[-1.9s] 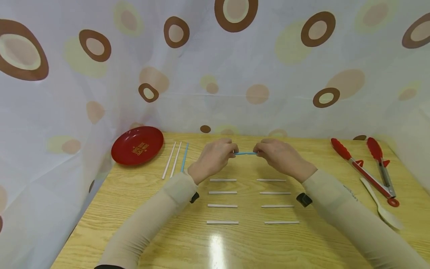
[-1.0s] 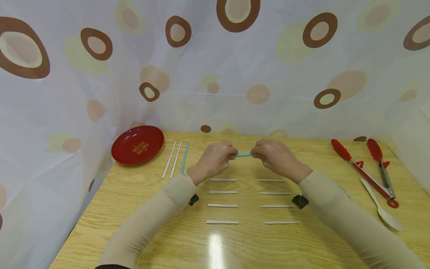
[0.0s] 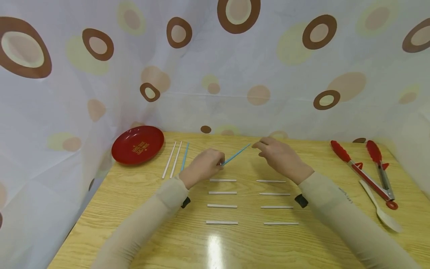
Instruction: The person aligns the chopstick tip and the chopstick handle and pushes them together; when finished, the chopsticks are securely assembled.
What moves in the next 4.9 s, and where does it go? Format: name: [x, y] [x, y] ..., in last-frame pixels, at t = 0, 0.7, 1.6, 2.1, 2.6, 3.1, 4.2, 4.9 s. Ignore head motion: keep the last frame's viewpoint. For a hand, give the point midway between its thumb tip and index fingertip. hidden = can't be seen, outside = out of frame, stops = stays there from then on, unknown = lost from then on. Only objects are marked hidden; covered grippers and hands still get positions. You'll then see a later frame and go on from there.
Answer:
blue chopstick: [233, 157] [201, 163] [192, 162] stops
white chopstick handle: [223, 180] [223, 180] [223, 180] [223, 180] [223, 180] [223, 180] [227, 181] [229, 167]
white chopstick tip: [271, 181] [271, 181] [271, 181] [271, 181] [271, 181] [271, 181] [263, 181] [261, 168]
left hand: [228, 166] [205, 171] [198, 169] [197, 169] [200, 165] [229, 175] [232, 181] [234, 167]
right hand: [260, 152] [264, 172] [270, 180] [271, 180] [272, 180] [272, 178] [271, 178] [265, 166]

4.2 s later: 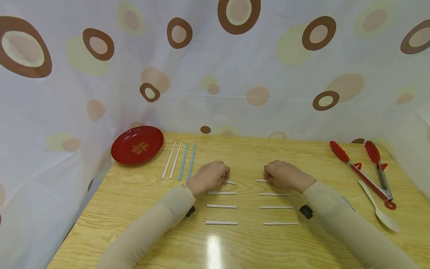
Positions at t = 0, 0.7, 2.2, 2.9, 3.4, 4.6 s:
white chopstick handle: [227, 182] [229, 167] [237, 162] [237, 160] [233, 164] [202, 171]
white chopstick tip: [263, 180] [260, 167] [250, 162] [247, 161] [243, 163] [205, 151]
left hand: [232, 181] [234, 167] [241, 162] [239, 161] [235, 164] [207, 169]
right hand: [271, 179] [265, 166] [258, 163] [256, 162] [253, 164] [271, 190]

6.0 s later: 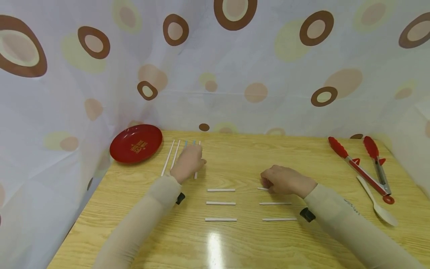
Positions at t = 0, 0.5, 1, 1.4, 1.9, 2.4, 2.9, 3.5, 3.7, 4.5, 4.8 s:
white chopstick handle: [221, 190] [221, 190] [228, 192] [229, 189] [229, 180] [233, 169] [239, 164] [241, 164] [242, 164] [242, 166] [242, 171]
white chopstick tip: [264, 189] [264, 189] [264, 189] [264, 188] [264, 179] [258, 169] [251, 165] [252, 165] [252, 165] [249, 165] [248, 169]
left hand: [209, 162] [230, 182] [232, 191] [231, 187] [234, 180] [238, 168] [242, 165] [242, 164] [243, 164] [242, 167] [242, 170]
right hand: [271, 187] [271, 188] [271, 188] [270, 186] [269, 178] [264, 169] [259, 166] stops

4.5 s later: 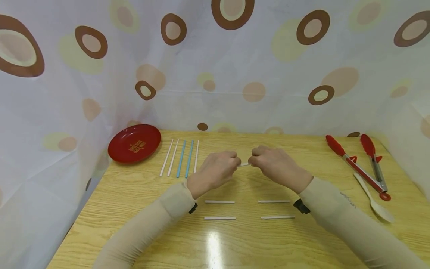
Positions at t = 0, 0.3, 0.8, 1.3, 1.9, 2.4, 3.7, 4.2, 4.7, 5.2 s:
white chopstick handle: [241, 165] [241, 169] [234, 168] [212, 173] [205, 173] [205, 173] [205, 169] [205, 169] [205, 169] hidden
white chopstick tip: [247, 164] [246, 167] [243, 162] [223, 151] [211, 148] stops
white chopstick handle: [220, 202] [220, 202] [220, 202] [220, 202] [220, 202] [220, 202] [220, 202] [228, 202] [230, 198] [231, 179]
white chopstick tip: [273, 202] [273, 202] [273, 202] [273, 202] [273, 202] [273, 202] [273, 202] [269, 205] [269, 201] [270, 183]
left hand: [240, 166] [241, 169] [235, 169] [219, 168] [212, 160] [213, 158] [229, 199] [230, 199] [229, 194] [233, 179]
right hand: [258, 164] [257, 166] [257, 164] [265, 189] [271, 198] [273, 198] [274, 199] [274, 200] [273, 194] [271, 180]

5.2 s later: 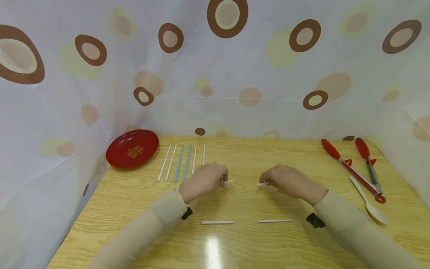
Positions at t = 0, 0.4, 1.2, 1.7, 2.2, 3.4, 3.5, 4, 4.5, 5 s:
white chopstick handle: [226, 182] [227, 163] [234, 159] [235, 160] [235, 160] [238, 166] [239, 166] [238, 170] [226, 164] [214, 176]
white chopstick tip: [263, 184] [260, 169] [250, 159] [249, 160] [248, 160] [247, 166] [248, 166] [248, 167] [236, 149] [217, 153]
left hand: [230, 182] [231, 166] [238, 161] [238, 162] [238, 163] [238, 165] [239, 167] [242, 171] [230, 165] [220, 169]
right hand: [268, 183] [266, 168] [259, 161] [258, 161] [256, 162] [256, 165] [256, 166] [257, 167] [257, 181] [263, 211]

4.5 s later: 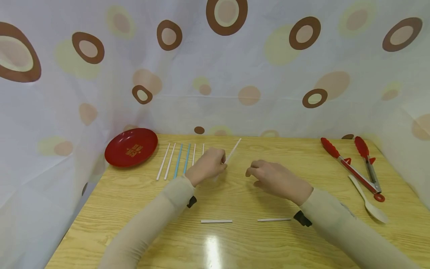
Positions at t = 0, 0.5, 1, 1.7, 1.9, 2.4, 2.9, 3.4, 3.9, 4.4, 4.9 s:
white chopstick handle: [225, 163] [213, 175] [212, 175] stops
white chopstick tip: [235, 147] [216, 152] [213, 148] [212, 146] [211, 150] stops
white chopstick handle: [216, 221] [216, 221] [216, 221] [216, 221] [216, 221] [216, 221] [216, 221] [224, 219] [226, 205] [224, 183] [229, 165]
white chopstick tip: [274, 220] [274, 220] [274, 220] [274, 220] [274, 220] [274, 220] [274, 220] [267, 217] [267, 208] [264, 200] [257, 170]
left hand: [229, 164] [219, 168] [218, 162] [217, 158] [219, 160] [232, 199] [221, 216] [222, 215] [224, 203] [227, 183] [231, 165]
right hand: [256, 180] [262, 210] [271, 215] [272, 215] [272, 214] [271, 211] [272, 212] [272, 213] [271, 207] [272, 194] [265, 167]

